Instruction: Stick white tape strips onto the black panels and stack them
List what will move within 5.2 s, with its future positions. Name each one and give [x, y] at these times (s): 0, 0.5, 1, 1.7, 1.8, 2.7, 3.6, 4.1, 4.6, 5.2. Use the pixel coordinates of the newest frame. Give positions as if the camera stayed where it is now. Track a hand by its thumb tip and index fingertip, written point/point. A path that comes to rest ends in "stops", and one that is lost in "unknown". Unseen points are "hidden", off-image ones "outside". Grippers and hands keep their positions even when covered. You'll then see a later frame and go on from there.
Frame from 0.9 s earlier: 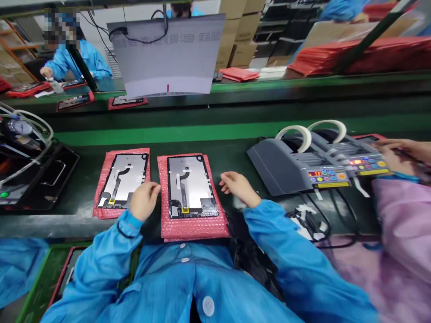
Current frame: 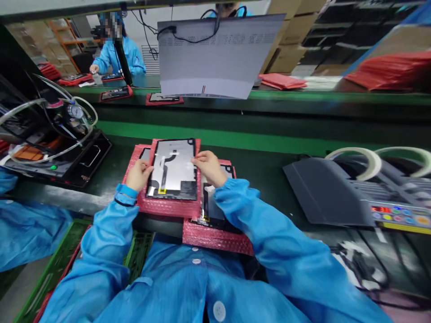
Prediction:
black panel on pink bubble wrap: [173, 169] [152, 170] stops
white tape strip: hidden hidden [390, 234] outside outside [264, 184] [248, 186] [248, 184] [234, 191] [234, 191]
white tape strip: hidden hidden hidden [408, 239] [401, 235] [255, 195] [239, 196] stops
left hand: [152, 168]/[149, 167] [133, 170]/[130, 166] [229, 199]/[229, 192] [237, 200]/[235, 199] [237, 200]/[235, 198] [241, 193]/[238, 197] [231, 194]/[228, 197] [227, 191]/[226, 186] [230, 187]/[229, 191] [230, 188]/[226, 192]
right hand: [191, 161]/[198, 158] [186, 175]/[188, 170] [402, 229]/[392, 241] [415, 238]/[430, 254] [409, 236]/outside [256, 198]/[268, 191] [240, 197]/[249, 190] [242, 196]/[250, 190] [244, 197]/[241, 195] [238, 192]/[239, 196]

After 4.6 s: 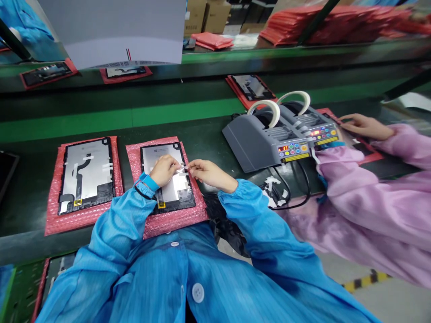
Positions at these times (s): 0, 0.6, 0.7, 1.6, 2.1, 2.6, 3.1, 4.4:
black panel on pink bubble wrap: [168, 177] [168, 177] [168, 177] [168, 177] [166, 179] [160, 182] [88, 179] [84, 180]
black panel on pink bubble wrap: [251, 87] [251, 87] [251, 87] [251, 87] [251, 87] [251, 87] [251, 87] [196, 88]
white tape strip: [182, 168] [183, 168] [183, 167] [183, 166] [183, 166] [181, 170] [108, 168] [106, 167]
white tape strip: [184, 173] [184, 173] [184, 173] [184, 173] [184, 173] [178, 177] [107, 173] [107, 172]
left hand: [178, 166]/[178, 170] [179, 166]/[177, 171] [179, 166]/[177, 170] [179, 168]/[178, 169] [144, 171]/[142, 173] [132, 178]/[134, 179] [52, 181]/[56, 180] [163, 171]/[164, 166]
right hand: [190, 172]/[187, 170] [186, 168]/[187, 171] [186, 169]/[188, 171] [190, 170]/[192, 174] [193, 170]/[188, 169] [176, 170]/[176, 164] unknown

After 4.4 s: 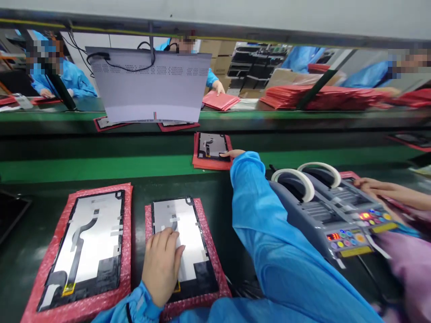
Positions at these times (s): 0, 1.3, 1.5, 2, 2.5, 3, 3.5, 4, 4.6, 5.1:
black panel on pink bubble wrap: [213, 146] [181, 246] stops
white tape strip: hidden [345, 268] [339, 262] [381, 271] [412, 292] [247, 242] [221, 221] [210, 218] [206, 223] [199, 230]
white tape strip: hidden hidden hidden [347, 264] [357, 284] [226, 263] [212, 242] [202, 238] [202, 243] [202, 243]
left hand: [181, 246]/[182, 237] [156, 241]/[149, 219] [156, 243]/[151, 221] [177, 269]/[176, 267] [209, 277]/[205, 275] [216, 254]/[214, 263] [200, 236]/[200, 242] [196, 232]/[193, 237] [189, 223]/[189, 221] [194, 224]/[191, 232]
right hand: [219, 146]/[223, 147] [368, 279]/[351, 282] [347, 263]/[342, 270] [369, 269]/[371, 277] [354, 283]/[406, 303] [236, 271]/[251, 251] [213, 242]/[225, 226] [205, 235]/[213, 223] [208, 232]/[212, 228] [208, 238]/[207, 232]

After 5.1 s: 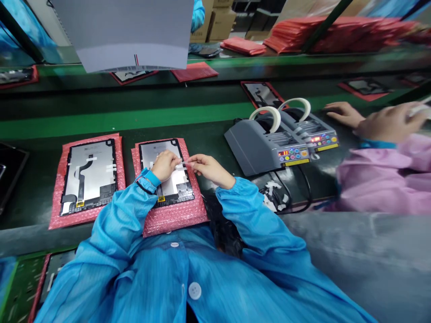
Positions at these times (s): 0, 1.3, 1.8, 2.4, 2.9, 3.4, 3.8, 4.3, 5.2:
black panel on pink bubble wrap: [166, 173] [166, 173] [165, 174] [126, 164] [90, 174] [85, 174] stops
white tape strip: [182, 162] [182, 163] [183, 162] [150, 153] [110, 164] stops
white tape strip: [182, 169] [182, 169] [182, 169] [148, 159] [109, 169] stops
white tape strip: hidden hidden hidden hidden hidden [291, 170] [287, 183] [314, 169] [208, 156]
white tape strip: hidden hidden hidden hidden hidden hidden hidden [289, 169] [192, 172]
left hand: [178, 160]/[176, 165] [177, 163]/[173, 162] [142, 166]/[141, 167] [98, 168]/[97, 167] [61, 178]/[63, 176] [126, 173]/[131, 172] [146, 176]/[146, 169] [184, 175]/[185, 171] [187, 172]/[184, 177]
right hand: [188, 164]/[187, 162] [185, 165]/[187, 167] [193, 166]/[190, 165] [147, 155]/[156, 149] [148, 178]/[149, 174] [297, 167]/[288, 176] [301, 173]/[291, 177] [292, 168]/[305, 173] [196, 173]/[208, 161]

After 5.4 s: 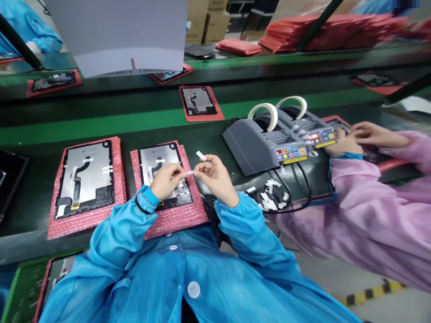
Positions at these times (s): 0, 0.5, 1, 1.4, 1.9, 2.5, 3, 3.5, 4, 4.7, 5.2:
black panel on pink bubble wrap: [165, 176] [165, 176] [165, 176] [165, 176] [165, 176] [165, 176] [165, 176] [165, 177] [164, 178] [95, 165] [96, 173]
black panel on pink bubble wrap: [199, 100] [199, 100] [199, 100] [199, 100] [199, 100] [199, 100] [199, 100] [199, 100] [199, 100] [199, 100] [127, 110]
white tape strip: [201, 156] [192, 156] [189, 157] [189, 160] [180, 165] [181, 167] [181, 166] [181, 166] [180, 168] [118, 152] [116, 162]
white tape strip: [189, 172] [182, 171] [182, 172] [181, 171] [181, 171] [181, 171] [181, 171] [181, 171] [180, 173] [118, 156] [116, 165]
left hand: [187, 173]/[183, 178] [177, 170]/[175, 174] [177, 171]/[176, 174] [174, 164]/[174, 165] [175, 165]/[173, 170] [176, 167]/[175, 172] [176, 168]/[174, 170] [136, 186]/[137, 188] [139, 180]/[137, 180] [57, 164]/[60, 163] [58, 169]/[57, 169]
right hand: [193, 173]/[202, 161] [186, 170]/[192, 160] [185, 172]/[189, 160] [188, 169]/[191, 163] [185, 165]/[186, 166] [185, 167]/[183, 171] [187, 174]/[181, 172] [186, 167]/[184, 170] [173, 169]/[176, 163] [109, 153]/[116, 145] [133, 116]/[136, 114]

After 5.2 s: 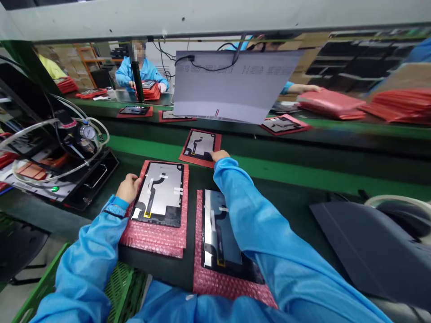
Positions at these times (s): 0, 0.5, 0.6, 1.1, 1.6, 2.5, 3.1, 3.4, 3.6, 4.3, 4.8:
black panel on pink bubble wrap: [201, 145] [198, 146] [209, 148] [234, 239] [236, 235] stops
white tape strip: hidden hidden hidden hidden outside outside [323, 262] [307, 246] [302, 242] [266, 223] [267, 221]
white tape strip: hidden hidden hidden hidden hidden outside [298, 277] [281, 257] [277, 253] [252, 235] [249, 235]
left hand: [138, 179]/[135, 177] [186, 240]/[187, 227] [184, 241]/[185, 229] [201, 242]/[204, 228] [213, 236]/[210, 229] [266, 268]/[263, 264] [288, 265]/[284, 269] [269, 250]/[266, 255] [264, 245]/[262, 250] [246, 231]/[242, 235] [243, 233]/[241, 234]
right hand: [205, 151]/[208, 151] [205, 150]/[204, 149] [218, 158]/[217, 156] [262, 271]/[260, 259] outside outside [310, 282]/[326, 269] [294, 264]/[307, 252] [286, 257]/[299, 245] [257, 237]/[267, 227] [255, 238]/[267, 227]

